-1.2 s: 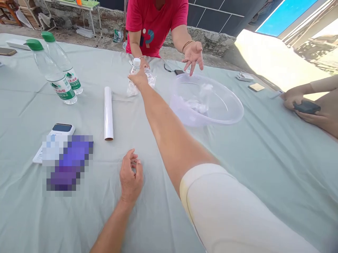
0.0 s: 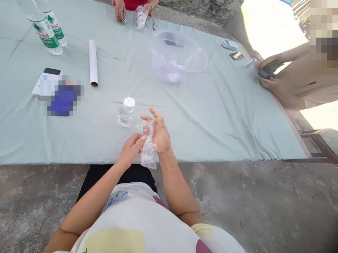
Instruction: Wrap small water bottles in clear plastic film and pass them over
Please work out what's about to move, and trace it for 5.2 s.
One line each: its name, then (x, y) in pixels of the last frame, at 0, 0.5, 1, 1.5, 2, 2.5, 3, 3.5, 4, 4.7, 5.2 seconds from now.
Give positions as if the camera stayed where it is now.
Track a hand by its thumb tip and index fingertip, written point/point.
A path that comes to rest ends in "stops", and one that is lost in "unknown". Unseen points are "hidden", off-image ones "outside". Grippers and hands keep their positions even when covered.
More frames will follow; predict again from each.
small water bottle with red label and white cap: (126, 113) (126, 113) (126, 113) (126, 113) (126, 113) (126, 113) (126, 113) (93, 92) (128, 119) stops
sheet of clear plastic film: (148, 145) (154, 130) (151, 130) (161, 129) (171, 126) (169, 122) (150, 118) (150, 118) (150, 118) (142, 118) (140, 118)
left hand: (145, 137)/(144, 142) (158, 138)/(145, 139) (146, 131)/(137, 134) (155, 126)/(146, 126) (156, 117)/(152, 117) (162, 130)/(159, 131) (124, 145)/(120, 143) (107, 102)/(95, 91) (136, 114)/(128, 117) (133, 116)/(121, 119) (130, 115)/(120, 120)
right hand: (164, 115)/(150, 108) (160, 132)/(159, 137) (169, 123)/(170, 130) (177, 117)/(177, 121) (203, 119)/(198, 119) (162, 126)/(162, 116) (143, 130)/(149, 113) (128, 126)/(135, 108) (123, 126)/(124, 110) (149, 111)/(148, 100) (147, 123)/(150, 125)

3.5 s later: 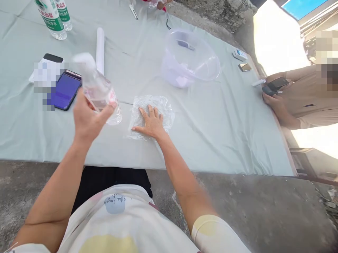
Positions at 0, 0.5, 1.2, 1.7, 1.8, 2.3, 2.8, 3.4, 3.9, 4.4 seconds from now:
small water bottle with red label and white cap: (99, 90) (133, 122) (132, 120) (130, 119) (131, 119) (129, 119) (130, 118) (128, 121) (127, 124) (131, 122)
sheet of clear plastic film: (152, 117) (152, 117) (145, 119) (144, 121) (144, 122) (145, 121) (142, 121) (138, 118) (142, 124) (146, 121)
left hand: (115, 103)/(102, 89) (142, 118)/(134, 120) (138, 118)/(125, 121) (135, 117)/(123, 121) (135, 118)/(123, 121) (133, 118)/(122, 122) (134, 122)/(124, 124) (131, 122)/(123, 120) (128, 137)/(120, 126) (135, 138)/(130, 134)
right hand: (131, 128)/(139, 109) (125, 127)/(128, 110) (154, 115)/(155, 102) (151, 127)/(154, 129) (156, 125)/(156, 127) (190, 131)/(191, 133) (127, 97)/(129, 98) (120, 92)/(122, 91) (132, 96)/(132, 95) (159, 116)/(153, 112)

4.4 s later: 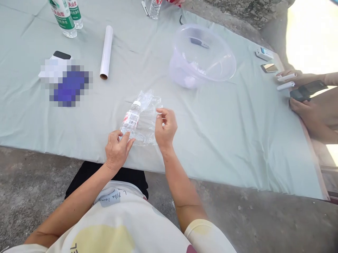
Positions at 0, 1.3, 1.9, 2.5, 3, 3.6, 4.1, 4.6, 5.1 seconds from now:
small water bottle with red label and white cap: (130, 121) (136, 118) (148, 126) (145, 126) (137, 132) (134, 75) (153, 16) (161, 13) (161, 13)
sheet of clear plastic film: (144, 121) (149, 118) (156, 120) (154, 128) (139, 133) (136, 76) (154, 17) (162, 12) (162, 12)
sheet of clear plastic film: hidden hidden hidden hidden hidden hidden hidden (192, 29) (208, 34)
left hand: (132, 137)/(128, 133) (139, 131)/(143, 130) (143, 124)/(144, 113) (145, 131)/(144, 118) (135, 136)/(139, 128) (124, 91)/(123, 86) (132, 101)/(134, 91) (133, 100)/(134, 92) (129, 96)/(129, 89)
right hand: (157, 117)/(151, 113) (152, 150)/(146, 147) (146, 151)/(140, 148) (147, 143)/(142, 143) (161, 118)/(149, 116) (145, 71)/(157, 64) (163, 12)/outside (187, 19)/(192, 19) (208, 27)/(208, 26)

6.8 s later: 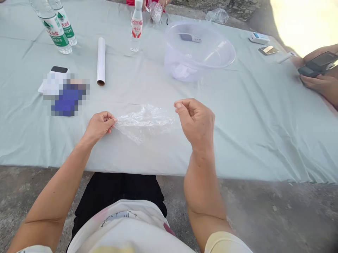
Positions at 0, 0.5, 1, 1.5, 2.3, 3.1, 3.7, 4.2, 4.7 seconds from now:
small water bottle with red label and white cap: (136, 27) (136, 27) (136, 27) (136, 27) (138, 42) (129, 119) (125, 120) (126, 121) (133, 122)
sheet of clear plastic film: (145, 121) (131, 127) (135, 123) (144, 124) (142, 122) (142, 122) (142, 122) (142, 129) (146, 124)
left hand: (116, 121)/(113, 123) (110, 116)/(109, 117) (135, 129)/(139, 125) (132, 138)/(122, 112) (135, 138)/(120, 111) (133, 138)/(116, 109) (108, 134)/(109, 137) (128, 135)/(122, 125) (137, 145)/(145, 138)
right hand: (185, 105)/(181, 107) (145, 126)/(140, 122) (140, 132)/(142, 116) (173, 119)/(173, 111) (131, 46)/(137, 46) (124, 117)/(131, 122) (124, 123)/(130, 113) (140, 108)/(131, 100) (154, 90)/(148, 90)

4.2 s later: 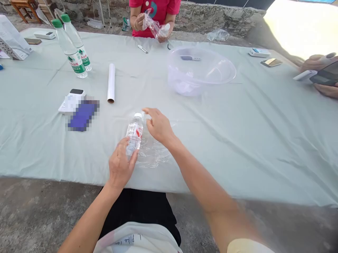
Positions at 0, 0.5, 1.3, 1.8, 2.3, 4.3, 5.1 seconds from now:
small water bottle with red label and white cap: (134, 135) (141, 136) (162, 145) (157, 139) (121, 147) (163, 45) (163, 45)
sheet of clear plastic film: (153, 25) (153, 25) (153, 25) (153, 25) (153, 25) (184, 25) (189, 73)
sheet of clear plastic film: (149, 143) (154, 137) (164, 139) (161, 136) (123, 141) (163, 45) (163, 45)
left hand: (136, 149)/(130, 140) (145, 159)/(153, 152) (197, 189)/(209, 178) (161, 153)/(152, 139) (118, 143)/(124, 138) (133, 106)/(133, 101) (139, 108)/(136, 102)
right hand: (147, 123)/(138, 115) (159, 106)/(154, 105) (182, 134)/(180, 138) (162, 155)/(160, 146) (105, 184)/(90, 184) (178, 41)/(182, 38) (189, 70)/(191, 72)

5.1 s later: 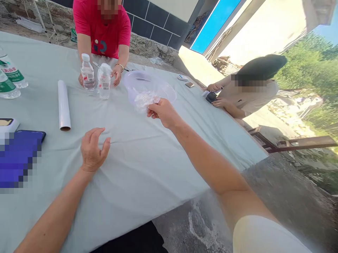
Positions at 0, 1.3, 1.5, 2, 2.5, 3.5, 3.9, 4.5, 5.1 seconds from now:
sheet of clear plastic film: (146, 100) (136, 174) (129, 170) (112, 171) (120, 161) (133, 164) (113, 165) (106, 178) (107, 178)
left hand: (103, 140)/(100, 133) (103, 223)/(103, 219) (82, 179)/(84, 176) (131, 171)/(124, 167) (123, 165)/(118, 169) (112, 162)/(112, 163) (87, 163)/(86, 166) (63, 168)/(65, 171) (67, 163)/(67, 165)
right hand: (147, 101)/(148, 102) (153, 140)/(149, 142) (147, 138)/(143, 142) (132, 150)/(123, 142) (117, 167)/(123, 166) (136, 155)/(137, 156) (148, 147)/(149, 145) (156, 170)/(152, 173) (101, 181)/(103, 156)

